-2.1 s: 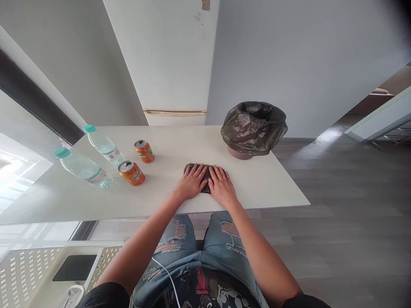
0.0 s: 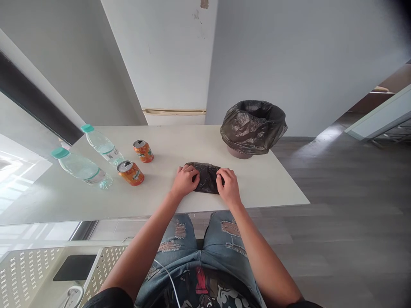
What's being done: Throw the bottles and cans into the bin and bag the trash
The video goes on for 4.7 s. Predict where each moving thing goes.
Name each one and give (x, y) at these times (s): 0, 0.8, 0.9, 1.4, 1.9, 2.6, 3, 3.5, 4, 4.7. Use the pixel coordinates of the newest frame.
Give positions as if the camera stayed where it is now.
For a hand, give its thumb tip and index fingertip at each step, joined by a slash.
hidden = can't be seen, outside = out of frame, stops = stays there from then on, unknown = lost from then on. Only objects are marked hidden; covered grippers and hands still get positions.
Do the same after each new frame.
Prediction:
folded black trash bag: (205, 178) (192, 189) (195, 194) (192, 193) (190, 185) (200, 181) (265, 179) (270, 183) stops
left hand: (197, 174)/(200, 175) (185, 215)/(193, 202) (181, 213)/(192, 201) (188, 195)/(188, 188) (186, 187)/(187, 177) (169, 182)/(172, 177) (169, 182)/(172, 177) (171, 180)/(174, 177) (189, 152)/(179, 162) (194, 163)/(181, 167)
right hand: (219, 175)/(214, 175) (210, 216)/(194, 207) (210, 215)/(193, 206) (206, 191)/(205, 189) (191, 195)/(188, 182) (201, 185)/(201, 173) (256, 173)/(266, 168) (215, 178)/(214, 180) (191, 161)/(198, 162) (191, 165)/(201, 165)

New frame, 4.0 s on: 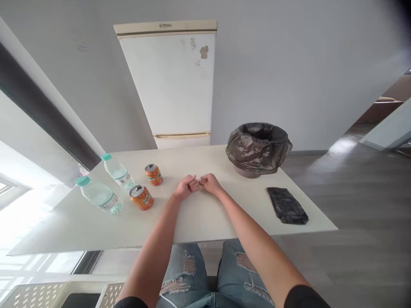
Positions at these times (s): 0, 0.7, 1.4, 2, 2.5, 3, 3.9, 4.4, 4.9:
small mauve plastic bin: (252, 163) (252, 163) (252, 163) (252, 163) (252, 163) (252, 163) (248, 163) (215, 172) (191, 173)
black bin liner bag: (258, 147) (258, 147) (258, 147) (258, 147) (258, 147) (258, 147) (248, 146) (215, 151) (190, 158)
left hand: (196, 173)/(187, 183) (201, 184)/(189, 188) (200, 182)/(191, 190) (201, 182)/(191, 190) (202, 178)/(191, 189) (201, 184)/(191, 189) (202, 187)/(191, 189) (201, 192)/(190, 191) (203, 195)/(191, 194)
right hand: (198, 182)/(206, 182) (199, 186)/(209, 185) (198, 183)/(208, 186) (198, 184)/(207, 187) (198, 185)/(206, 188) (198, 187)/(207, 187) (252, 143)/(257, 139) (213, 153)/(215, 152) (201, 158)/(202, 150)

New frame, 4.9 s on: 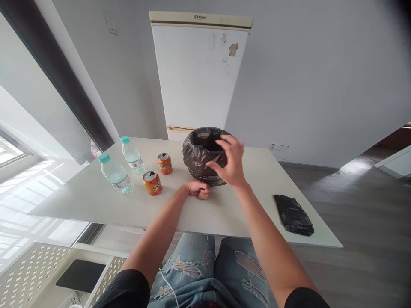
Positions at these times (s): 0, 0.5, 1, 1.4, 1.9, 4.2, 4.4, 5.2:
clear water bottle with teal cap: (116, 175) (116, 175) (116, 175) (116, 175) (118, 180) (119, 179) (109, 147) (237, 146)
left hand: (212, 191)/(200, 188) (213, 199)/(202, 193) (141, 160)/(134, 178) (116, 138)/(104, 132) (117, 160)/(110, 157) (102, 155)/(106, 154) (89, 129)/(95, 130) (218, 148)/(220, 141)
right hand: (219, 154)/(221, 147) (229, 170)/(231, 175) (223, 174)/(224, 177) stops

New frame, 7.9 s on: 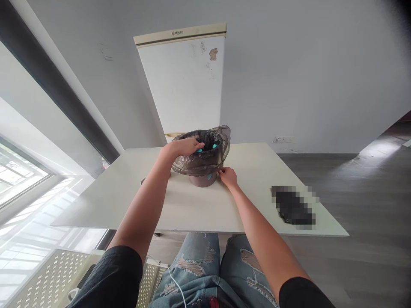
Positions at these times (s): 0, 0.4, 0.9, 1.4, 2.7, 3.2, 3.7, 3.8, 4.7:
black bin liner bag: (204, 156) (204, 156) (204, 156) (204, 156) (204, 156) (204, 156) (204, 156) (204, 156) (187, 138)
orange soda can: (143, 181) (143, 181) (144, 164) (198, 137) hidden hidden hidden hidden hidden
orange soda can: (159, 169) (159, 169) (159, 169) (159, 169) (149, 148) (197, 130) (203, 146) (200, 150) (200, 150)
left hand: (205, 147)/(200, 153) (147, 157)/(144, 157) (150, 162)/(135, 157) (193, 139)/(188, 125) (157, 150)/(145, 141) (198, 139)/(200, 127) (202, 145)/(203, 134) (199, 140)/(198, 131) (157, 126)/(151, 124)
right hand: (220, 170)/(219, 176) (220, 170)/(220, 176) (220, 170)/(219, 176) (220, 170)/(219, 176) (220, 170)/(219, 176) (220, 170)/(219, 176) (220, 170)/(219, 176) (220, 170)/(219, 176) (227, 161)/(225, 167)

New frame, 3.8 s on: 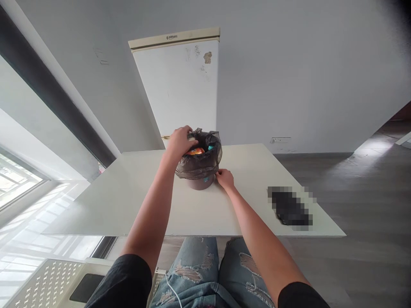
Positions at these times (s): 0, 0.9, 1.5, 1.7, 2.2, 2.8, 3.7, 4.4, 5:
black bin liner bag: (200, 158) (180, 141) (180, 147) (179, 146) (178, 138) (182, 143) (179, 136) (179, 139) (186, 138)
left hand: (194, 143)/(193, 134) (151, 129)/(145, 127) (153, 149)/(161, 148) (153, 138)/(159, 134) (134, 120)/(141, 128) (154, 143)/(160, 142) (190, 123)/(192, 127) (192, 128)/(190, 128) (189, 128)/(195, 129)
right hand: (217, 172)/(216, 178) (224, 163)/(222, 169) (218, 142)/(217, 147) (218, 135)/(224, 140) (241, 108)/(251, 115) (220, 143)/(219, 142) (198, 124)/(196, 124) (191, 135)/(201, 128) (205, 138)/(197, 137)

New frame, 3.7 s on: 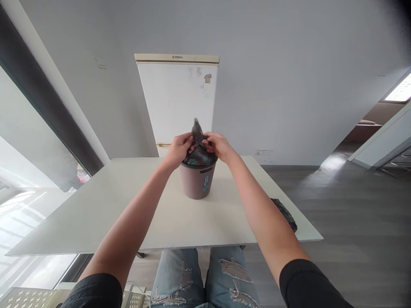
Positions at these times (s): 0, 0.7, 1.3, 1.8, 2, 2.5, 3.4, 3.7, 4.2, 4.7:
left hand: (199, 137)/(199, 141) (198, 141)/(197, 141) (195, 141)/(200, 142) (198, 136)/(195, 141) (207, 142)/(204, 144) (200, 139)/(203, 140) (205, 142)/(195, 152) (206, 141)/(191, 151) (195, 137)/(194, 146) (188, 144)/(189, 140)
right hand: (205, 138)/(202, 137) (199, 148)/(207, 142) (209, 151)/(201, 149) (214, 140)/(220, 141) (206, 140)/(210, 140) (202, 147)/(206, 141) (212, 147)/(205, 151) (203, 151)/(199, 151) (201, 146)/(203, 154) (199, 160)/(199, 153)

